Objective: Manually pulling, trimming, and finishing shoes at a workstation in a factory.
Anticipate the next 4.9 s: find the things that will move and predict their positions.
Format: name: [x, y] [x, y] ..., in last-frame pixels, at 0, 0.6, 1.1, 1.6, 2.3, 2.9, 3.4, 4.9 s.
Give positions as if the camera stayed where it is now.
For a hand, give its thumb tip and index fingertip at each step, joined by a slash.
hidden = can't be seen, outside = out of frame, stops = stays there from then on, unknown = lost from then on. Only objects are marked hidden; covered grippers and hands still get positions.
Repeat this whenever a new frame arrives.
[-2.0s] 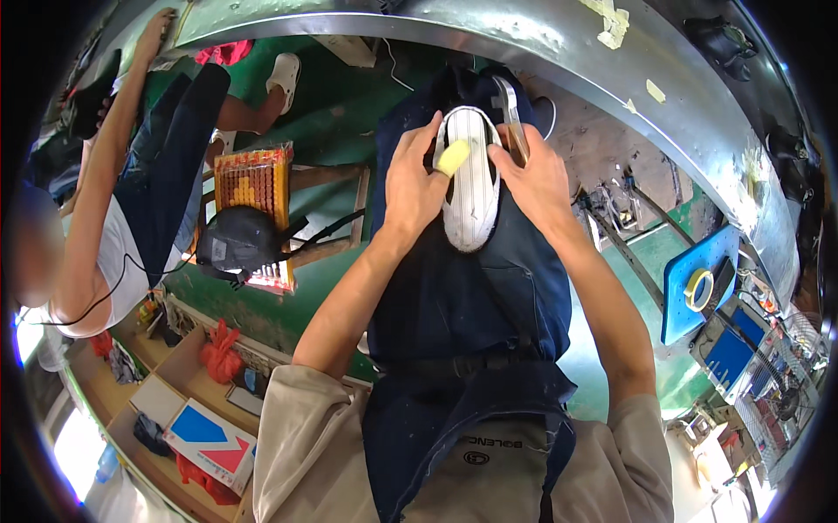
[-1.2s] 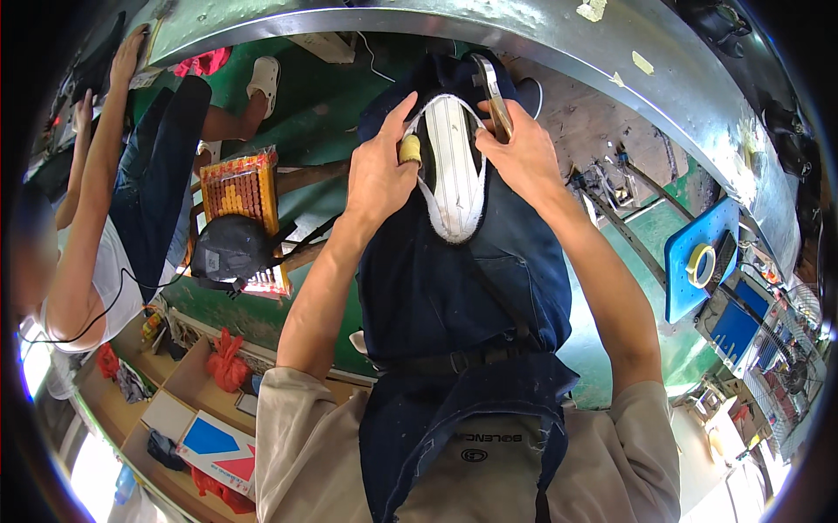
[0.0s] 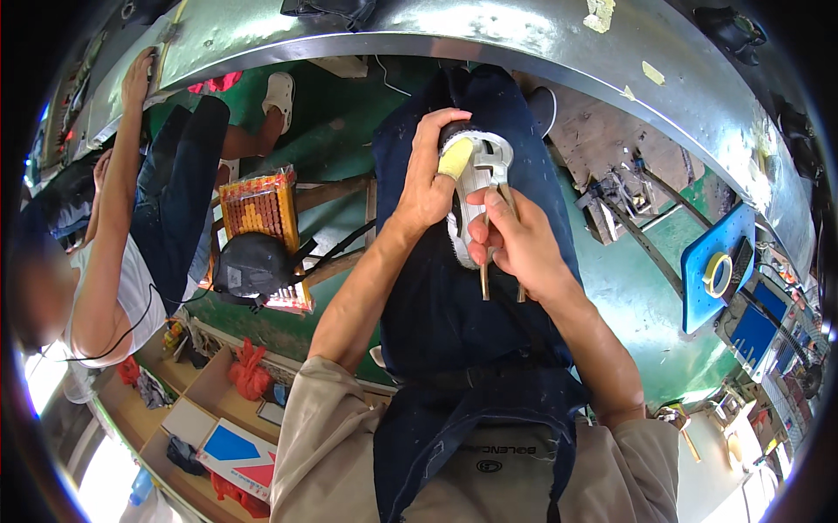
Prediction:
metal lasting pliers: [498, 203] [503, 165] [470, 117] [492, 142] [458, 115] [503, 165] [475, 133] [463, 178]
left hand: [453, 157]/[465, 116] [459, 121]/[469, 97] [435, 105]/[441, 83] [429, 129]/[425, 81] [418, 118]/[408, 85] [424, 150]/[415, 100] [425, 148]/[415, 95] [404, 121]/[451, 105]
right hand: [491, 191]/[468, 200] [487, 150]/[476, 164] [465, 132]/[480, 150] [476, 141]/[472, 151] [459, 135]/[470, 155] [494, 178]/[504, 195] [493, 155]/[511, 152] [486, 195]/[501, 182]

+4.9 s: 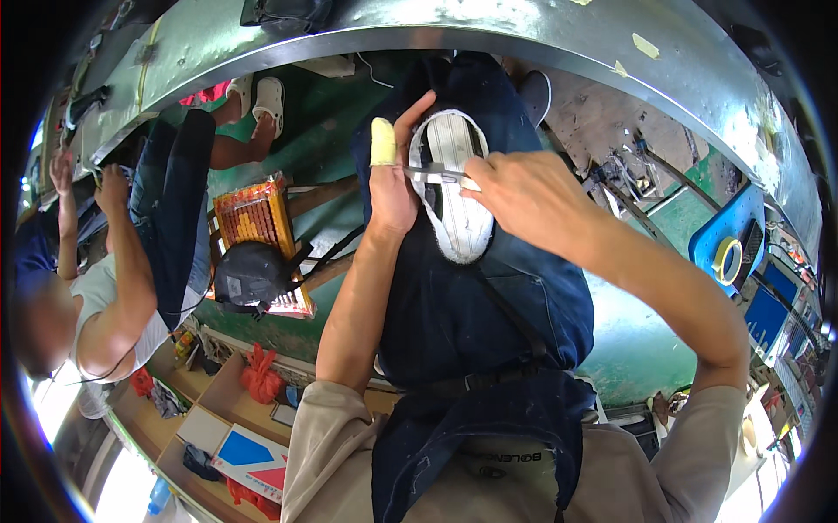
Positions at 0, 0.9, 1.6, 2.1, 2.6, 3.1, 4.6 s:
black ankle boot with white lining: [452, 187] [459, 194] [465, 196] [468, 191] [484, 187] [477, 172] [412, 170]
metal lasting pliers: [448, 175] [493, 171] [477, 132] [479, 230] [483, 234] [514, 252] [552, 253]
left hand: [381, 120]/[432, 98] [454, 147]/[456, 114] [454, 159]/[444, 116] [441, 176]/[439, 135] [439, 209]/[459, 189] [470, 194]/[472, 186] [351, 148]/[357, 138]
right hand: [473, 191]/[489, 176] [491, 200]/[506, 201] [484, 165]/[500, 161] [520, 239]/[512, 232] [522, 263]/[525, 253] [519, 278]/[536, 267] [542, 277]/[526, 252]

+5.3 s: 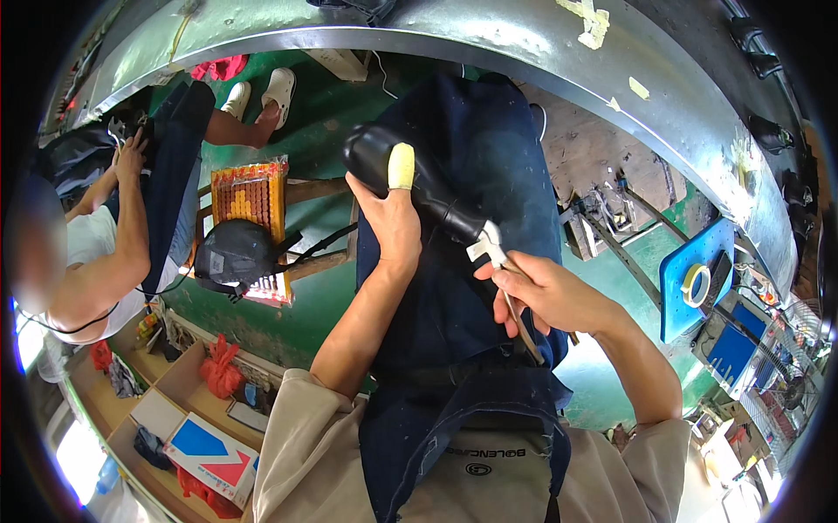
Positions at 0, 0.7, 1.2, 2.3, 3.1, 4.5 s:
black ankle boot with white lining: [422, 186] [445, 187] [449, 193] [459, 190] [463, 210] [466, 214]
metal lasting pliers: [504, 272] [514, 259] [530, 263] [471, 246] [547, 233] [524, 275]
left hand: [402, 159]/[367, 146] [435, 144]/[406, 142] [438, 157]/[402, 144] [444, 159]/[436, 152] [439, 155]/[412, 151] [458, 165]/[424, 150]
right hand: [497, 275]/[485, 283] [514, 273]/[508, 273] [525, 272]/[516, 280] [481, 267]/[494, 249] [536, 269]/[531, 252] [562, 281]/[562, 272]

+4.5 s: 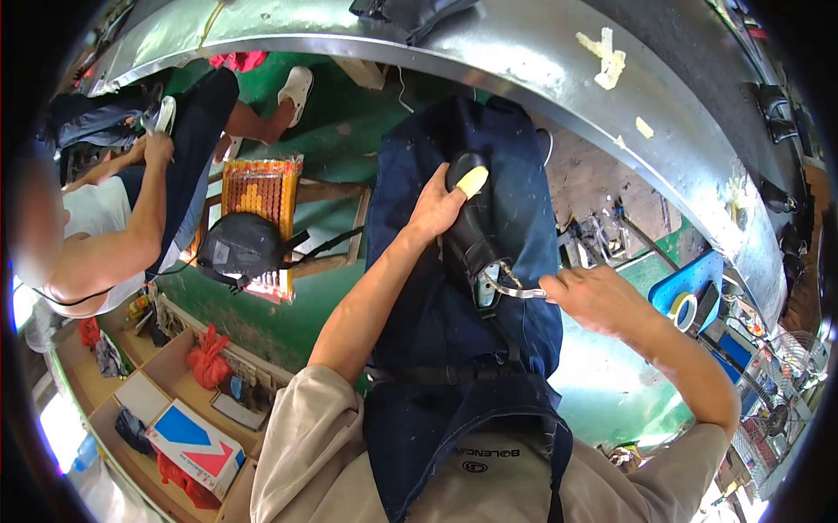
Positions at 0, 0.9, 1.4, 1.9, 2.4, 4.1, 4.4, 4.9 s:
black ankle boot with white lining: [471, 229] [494, 232] [493, 230] [478, 228] [474, 235] [480, 232] [479, 223] [479, 212]
metal lasting pliers: [524, 292] [514, 212] [506, 203] [492, 226] [498, 213] [515, 306] [525, 305] [497, 235]
left hand: [469, 182]/[437, 163] [462, 204]/[464, 171] [467, 212]/[471, 170] [465, 214]/[460, 163] [459, 217]/[462, 156] [476, 233]/[456, 166] [464, 272]/[447, 239] [465, 268]/[445, 225]
right hand: [558, 300]/[559, 292] [524, 231]/[529, 215] [530, 222]/[539, 212] [484, 246]/[501, 247] [501, 226]/[517, 223] [503, 278]/[509, 311] [514, 294]/[521, 317] [501, 258]/[519, 251]

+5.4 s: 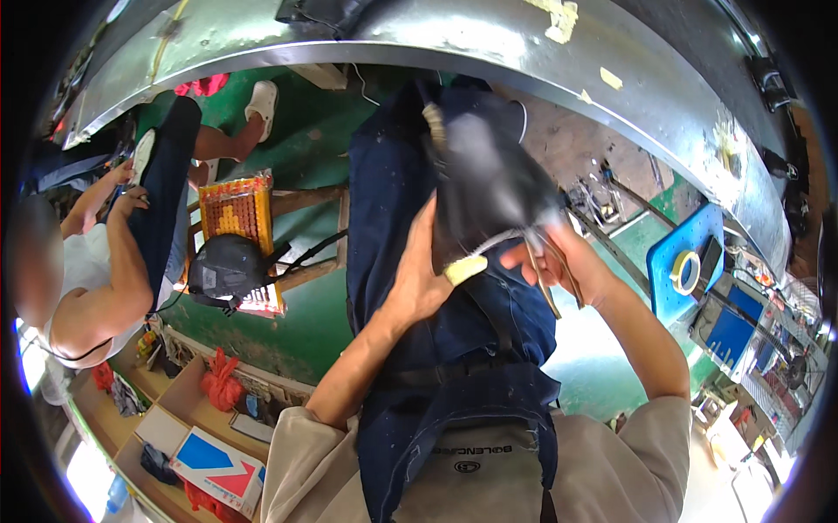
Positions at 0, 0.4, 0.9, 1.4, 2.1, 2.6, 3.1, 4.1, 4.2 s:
black ankle boot with white lining: [487, 183] [455, 197] [481, 210] [468, 202] [465, 199] [458, 198] [448, 198] [441, 197] [453, 195]
metal lasting pliers: [543, 255] [529, 211] [493, 184] [483, 221] [483, 210] [476, 215] [489, 222] [507, 212] [492, 215]
left hand: [469, 251]/[442, 196] [420, 159]/[453, 162] [448, 186]/[459, 160] [431, 178]/[443, 154] [427, 187]/[433, 159] [431, 194]/[426, 159] [434, 205]/[417, 169] [461, 239]/[398, 175] [478, 252]/[404, 175]
right hand: [536, 211]/[515, 232] [527, 220]/[515, 211] [496, 219]/[497, 210] [490, 237]/[502, 221] [501, 228]/[516, 221] [476, 242]/[497, 234] [489, 249]/[504, 246] [504, 252]/[519, 242] [490, 239]/[506, 225]

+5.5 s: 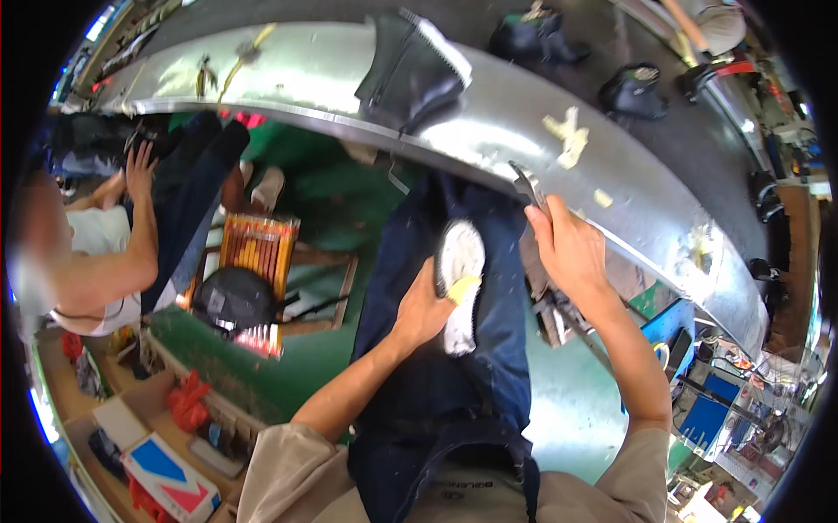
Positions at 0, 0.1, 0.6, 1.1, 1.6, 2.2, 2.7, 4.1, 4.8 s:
black ankle boot with white lining: [460, 281] [446, 279] [491, 256] [703, 159] [702, 168] stops
metal lasting pliers: [530, 190] [549, 166] [562, 165] [562, 165] [562, 165] [562, 165] [562, 165] [468, 295] [466, 280]
black ankle boot with white lining: [412, 72] [412, 72] [412, 72] [412, 72] [412, 72] [432, 124] [431, 274] [446, 294] [440, 299]
left hand: [464, 286]/[441, 260] [449, 277]/[433, 256] [462, 233]/[483, 217] [371, 269]/[377, 255] [387, 256]/[393, 247] [396, 232]/[416, 223] [396, 231]/[451, 232] [435, 266]/[435, 237] [436, 268]/[436, 240]
right hand: [524, 219]/[541, 219] [549, 192]/[562, 183] [559, 286]/[519, 268] [703, 166]/[709, 178] [558, 140]/[576, 92] [450, 122]/[459, 124] [525, 223]/[526, 199] [481, 286]/[457, 297] [460, 301]/[471, 302]

